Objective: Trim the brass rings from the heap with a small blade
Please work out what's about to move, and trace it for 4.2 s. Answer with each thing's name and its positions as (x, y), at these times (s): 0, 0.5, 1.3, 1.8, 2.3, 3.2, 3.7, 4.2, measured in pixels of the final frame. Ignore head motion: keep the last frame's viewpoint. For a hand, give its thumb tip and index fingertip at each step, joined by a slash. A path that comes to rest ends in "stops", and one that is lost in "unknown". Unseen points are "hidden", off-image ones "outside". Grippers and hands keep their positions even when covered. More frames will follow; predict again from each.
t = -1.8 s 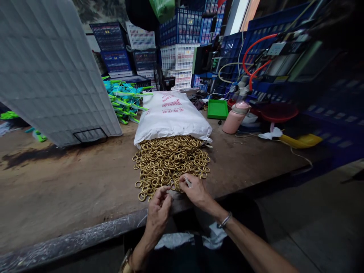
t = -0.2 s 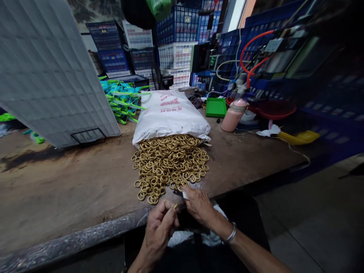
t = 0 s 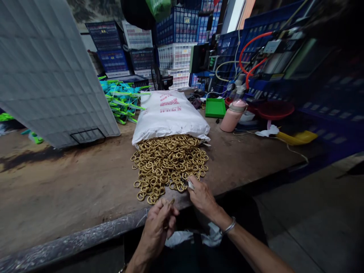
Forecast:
small blade with white-wrapped handle: (189, 184) (181, 184) (180, 191) (181, 193) (183, 195) (194, 178) (193, 176) (182, 189)
brass ring: (172, 202) (164, 221) hidden hidden hidden hidden hidden hidden
brass ring: hidden hidden (174, 201) (172, 199) (174, 199) (171, 221) (170, 236) (166, 219)
left hand: (170, 202)/(171, 210) (168, 202)/(171, 196) (173, 200)/(177, 197) (172, 200)/(174, 202) (172, 198)/(172, 206) (179, 217)/(177, 230) (177, 216)/(178, 222) (171, 200)/(173, 208)
right hand: (191, 187)/(187, 187) (184, 187)/(181, 186) (175, 202)/(176, 202) (173, 193)/(179, 201) (178, 194)/(178, 200) (195, 180)/(194, 176) (195, 179)/(193, 178) (187, 192)/(180, 188)

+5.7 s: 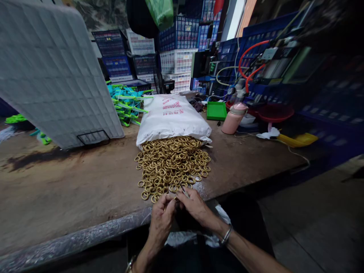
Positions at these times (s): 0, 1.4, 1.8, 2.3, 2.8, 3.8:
small blade with white-wrapped handle: (185, 193) (181, 198) (178, 204) (187, 192) (184, 196) (179, 194)
left hand: (177, 199)/(177, 206) (172, 202)/(172, 210) (174, 203)/(172, 211) (172, 204)/(172, 212) (172, 203)/(173, 213) (169, 200)/(170, 208)
right hand: (177, 192)/(180, 201) (190, 205)/(181, 200) (187, 209)/(177, 202) (177, 190)/(176, 197) (174, 193)/(179, 205) (170, 193)/(173, 203)

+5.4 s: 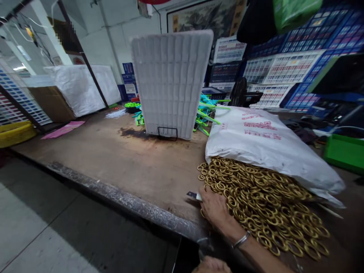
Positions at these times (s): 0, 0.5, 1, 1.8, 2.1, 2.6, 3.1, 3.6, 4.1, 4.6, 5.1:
small blade with white-wrapped handle: (196, 196) (225, 241) outside outside outside outside outside (291, 270) (289, 243) (289, 247) (292, 248)
brass ring: hidden (213, 237) outside outside outside outside outside outside outside hidden hidden
right hand: (204, 198)/(201, 194) (219, 238)/(215, 237) outside outside outside outside outside outside/(292, 268) (297, 252)/(292, 242) (308, 265)/(293, 248) (306, 261)/(297, 247)

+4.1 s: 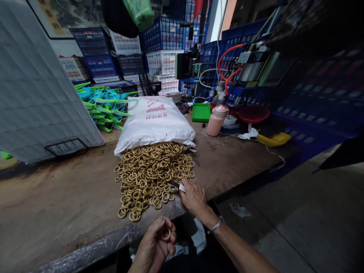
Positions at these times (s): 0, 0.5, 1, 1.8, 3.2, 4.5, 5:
small blade with white-wrapped handle: (180, 187) (180, 190) (181, 188) (173, 215) (172, 221) (178, 191) (175, 198)
brass ring: hidden hidden hidden (164, 213) (165, 220) hidden hidden
left hand: (166, 218)/(171, 224) (170, 212)/(171, 211) (169, 211)/(170, 213) (168, 211)/(167, 218) (168, 218)/(166, 224) (163, 213)/(165, 215) (165, 214)/(170, 214)
right hand: (183, 189)/(181, 185) (187, 192)/(182, 188) (186, 191)/(183, 186) (174, 214)/(169, 213) (180, 227)/(172, 223) (180, 195)/(178, 195) (168, 207)/(168, 210)

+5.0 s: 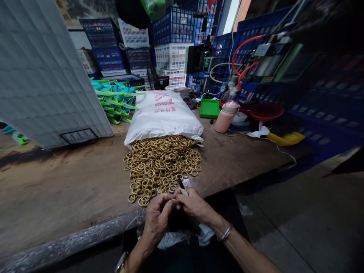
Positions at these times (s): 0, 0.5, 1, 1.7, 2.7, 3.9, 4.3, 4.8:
small blade with white-wrapped handle: (183, 188) (181, 195) (178, 201) (182, 176) (177, 196) (172, 200) (182, 181) (173, 180)
brass ring: (174, 200) (171, 198) (169, 198) (164, 222) hidden hidden hidden hidden
brass ring: hidden hidden hidden hidden (167, 194) (164, 199) (168, 206) (162, 212)
left hand: (174, 201)/(178, 202) (172, 199)/(173, 208) (171, 199)/(172, 207) (170, 201)/(173, 206) (161, 195)/(162, 198) (165, 197)/(165, 207) (166, 206)/(169, 215) (162, 200)/(166, 203)
right hand: (176, 195)/(176, 199) (172, 195)/(176, 201) (178, 202)/(175, 204) (183, 178)/(182, 175) (170, 197)/(170, 198) (179, 207)/(171, 203) (186, 187)/(182, 184) (177, 182)/(176, 180)

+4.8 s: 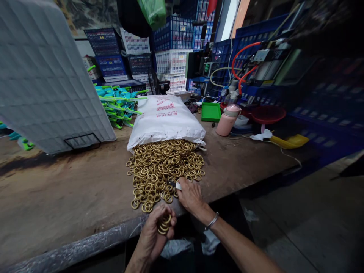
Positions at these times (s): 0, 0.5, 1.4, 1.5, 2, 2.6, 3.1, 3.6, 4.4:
small blade with white-wrapped handle: (176, 185) (184, 189) (178, 199) (179, 196) (174, 206) (181, 190) (182, 190) (180, 197) (180, 196)
brass ring: hidden (176, 192) (169, 204) (170, 203) (165, 203) (165, 210) (161, 219) hidden hidden
left hand: (167, 206)/(170, 209) (167, 199)/(168, 195) (169, 204)/(169, 213) (168, 203)/(169, 212) (168, 201)/(167, 209) (163, 204)/(167, 212) (163, 205)/(162, 210) (169, 199)/(168, 201) (166, 195)/(163, 202)
right hand: (180, 187)/(179, 185) (178, 192)/(180, 199) (171, 199)/(175, 206) (172, 197)/(174, 205) (180, 210)/(174, 209) (185, 193)/(182, 189) (183, 192)/(181, 190) (174, 197)/(175, 200) (177, 197)/(174, 196)

